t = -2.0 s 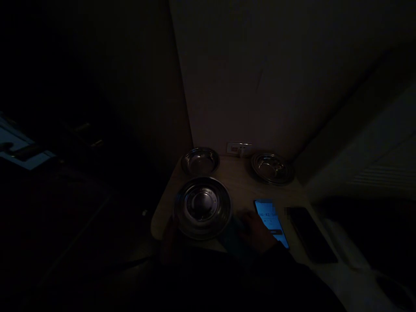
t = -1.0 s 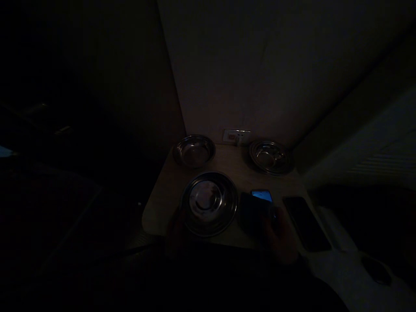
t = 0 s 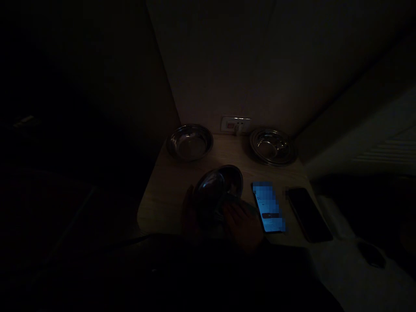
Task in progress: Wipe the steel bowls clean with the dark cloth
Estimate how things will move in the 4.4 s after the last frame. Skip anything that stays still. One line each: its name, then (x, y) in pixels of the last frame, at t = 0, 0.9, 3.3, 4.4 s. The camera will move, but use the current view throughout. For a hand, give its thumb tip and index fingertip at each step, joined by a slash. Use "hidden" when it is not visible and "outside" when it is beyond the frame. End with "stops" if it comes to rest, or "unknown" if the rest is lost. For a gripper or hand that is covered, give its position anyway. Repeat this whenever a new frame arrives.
dark cloth: (229, 211) (207, 211) (224, 218) (222, 213)
left hand: (193, 204)/(190, 188) (199, 198)/(192, 187) (192, 197)/(190, 184) (185, 194)/(192, 184)
right hand: (227, 220)/(220, 207) (215, 224)/(206, 210) (226, 235)/(217, 223) (222, 228)/(214, 221)

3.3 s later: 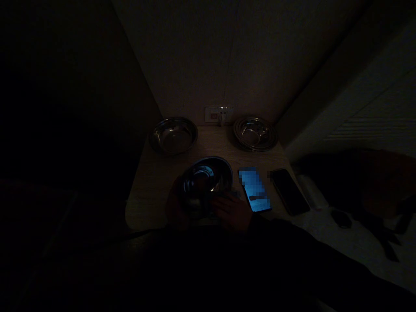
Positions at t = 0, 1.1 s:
left hand: (181, 189)/(178, 177) (172, 187)/(180, 177)

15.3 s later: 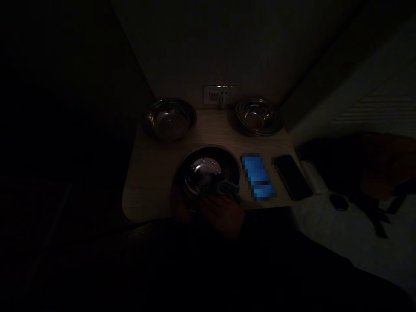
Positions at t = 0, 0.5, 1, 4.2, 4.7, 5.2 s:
dark cloth: (222, 192) (224, 191) (233, 184) (224, 176) (234, 181) (231, 184)
right hand: (205, 211)/(198, 204) (208, 211)/(200, 203) (225, 206)/(215, 200) (217, 199)/(209, 199) (224, 194)/(217, 184) (222, 199)/(211, 192)

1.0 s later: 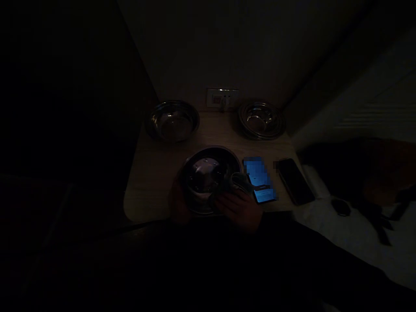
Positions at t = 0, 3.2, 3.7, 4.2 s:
dark cloth: (234, 186) (225, 178) (235, 183) (232, 187)
right hand: (226, 208)/(216, 202) (217, 201)/(210, 201) (225, 196)/(218, 186) (223, 201)/(212, 193)

